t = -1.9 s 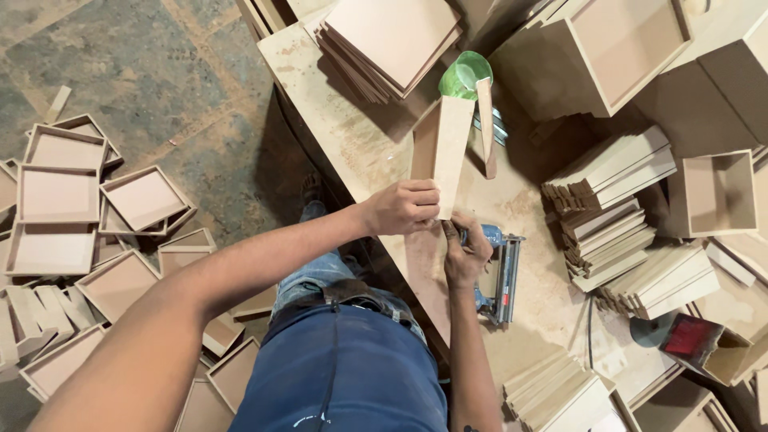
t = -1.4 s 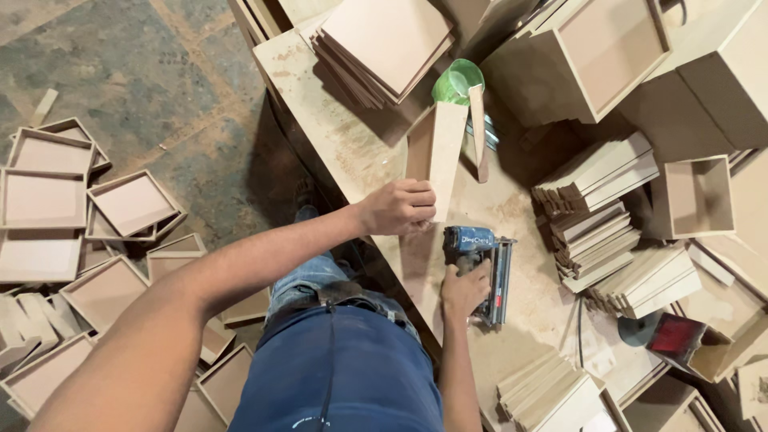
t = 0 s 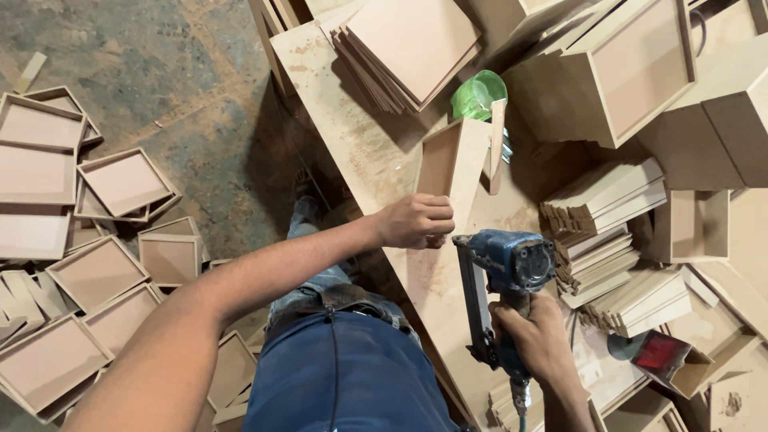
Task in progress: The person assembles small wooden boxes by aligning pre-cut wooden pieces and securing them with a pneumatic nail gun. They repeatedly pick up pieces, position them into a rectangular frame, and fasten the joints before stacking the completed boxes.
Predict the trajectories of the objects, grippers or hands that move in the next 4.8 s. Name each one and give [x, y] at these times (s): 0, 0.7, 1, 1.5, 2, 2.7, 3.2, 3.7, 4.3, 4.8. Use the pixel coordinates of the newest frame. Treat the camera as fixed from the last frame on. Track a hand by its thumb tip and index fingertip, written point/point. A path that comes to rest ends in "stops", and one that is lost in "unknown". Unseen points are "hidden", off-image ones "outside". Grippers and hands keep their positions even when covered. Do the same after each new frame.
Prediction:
square wooden box: [451, 178] [453, 176] [459, 179] [473, 216] [471, 199] [473, 201] [461, 201] stops
blue pneumatic nail gun: [506, 294] [522, 289] [487, 288] [499, 297] stops
left hand: [439, 235]/[436, 229] [451, 244]/[443, 227] [482, 218]/[460, 145] [463, 215]/[475, 191] [476, 183]/[488, 189] [476, 182]/[505, 178] [423, 252]/[435, 241] [423, 244]/[429, 236] [421, 244]/[426, 232] [424, 250]/[429, 234]
right hand: [496, 305]/[500, 322] [502, 295]/[511, 292] [467, 273]/[500, 270] [507, 261]/[538, 235] [475, 256]/[486, 243] [457, 253]/[471, 239] [451, 255]/[460, 242] [454, 255]/[461, 248] stops

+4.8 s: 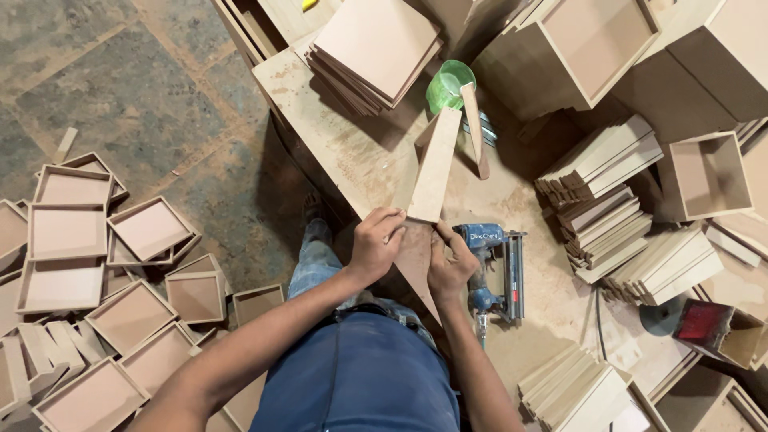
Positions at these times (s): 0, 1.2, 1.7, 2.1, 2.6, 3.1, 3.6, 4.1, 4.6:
square wooden box: [431, 175] [429, 169] [423, 166] [422, 166] [422, 164] stops
blue pneumatic nail gun: [493, 270] [493, 270] [496, 259] [463, 266] [459, 249] [455, 245] [459, 244] [459, 240] [483, 245]
right hand: [438, 233]/[440, 219] [450, 231]/[451, 223] [481, 267]/[490, 271] [460, 298]/[467, 300] [459, 284]/[464, 281] [459, 282]/[465, 283] [465, 283]/[475, 289] [469, 284]/[478, 288] [486, 288]/[493, 288]

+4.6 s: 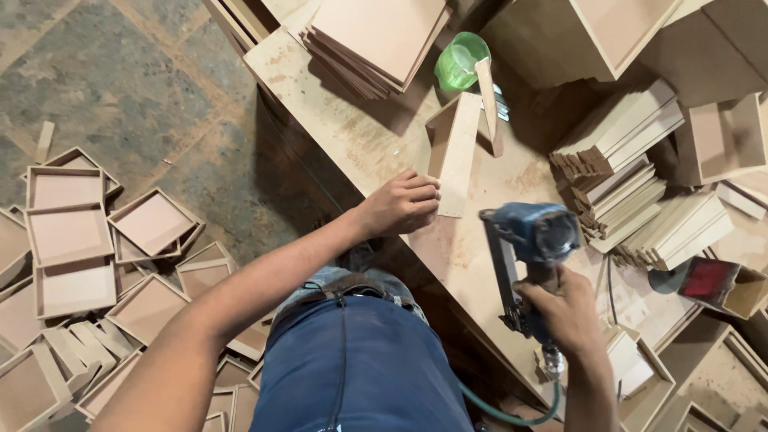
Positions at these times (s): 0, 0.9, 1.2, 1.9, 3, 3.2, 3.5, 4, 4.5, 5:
square wooden box: [452, 155] [494, 166] [545, 170] [512, 180] [507, 185] [504, 185] [510, 190] [500, 178] [467, 189] [463, 190]
blue pneumatic nail gun: [532, 258] [635, 356] stops
left hand: [432, 216]/[429, 208] [444, 197]/[453, 111] [464, 207]/[474, 101] [461, 164]/[470, 115] [456, 184]/[466, 121] [447, 194]/[456, 133] [441, 197]/[451, 137] [430, 213]/[421, 139] [418, 137]/[429, 99] [414, 143]/[423, 112]
right hand: [524, 284]/[528, 282] [541, 231]/[514, 222] [593, 250]/[579, 215] [521, 247]/[533, 213] [572, 162]/[574, 147] [563, 171]/[573, 160] [571, 177]/[581, 156] [578, 188]/[589, 141] [556, 218]/[538, 176] [561, 217]/[529, 178]

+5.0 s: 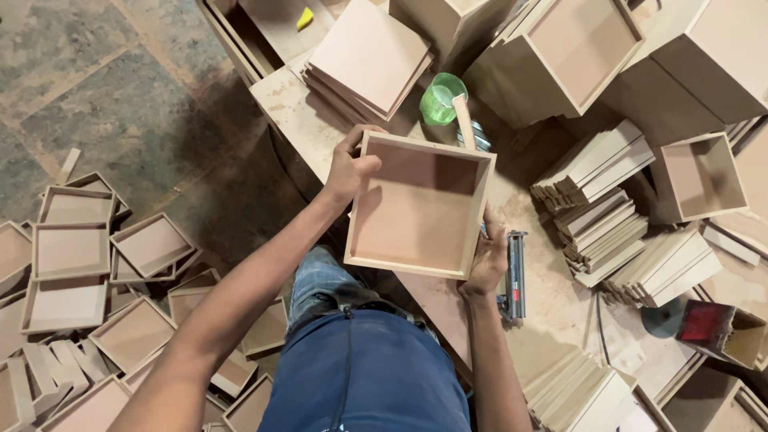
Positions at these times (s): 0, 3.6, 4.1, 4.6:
left hand: [376, 164]/[383, 138] [324, 274]/[321, 276] [306, 267]/[311, 274] [269, 230]/[276, 219]

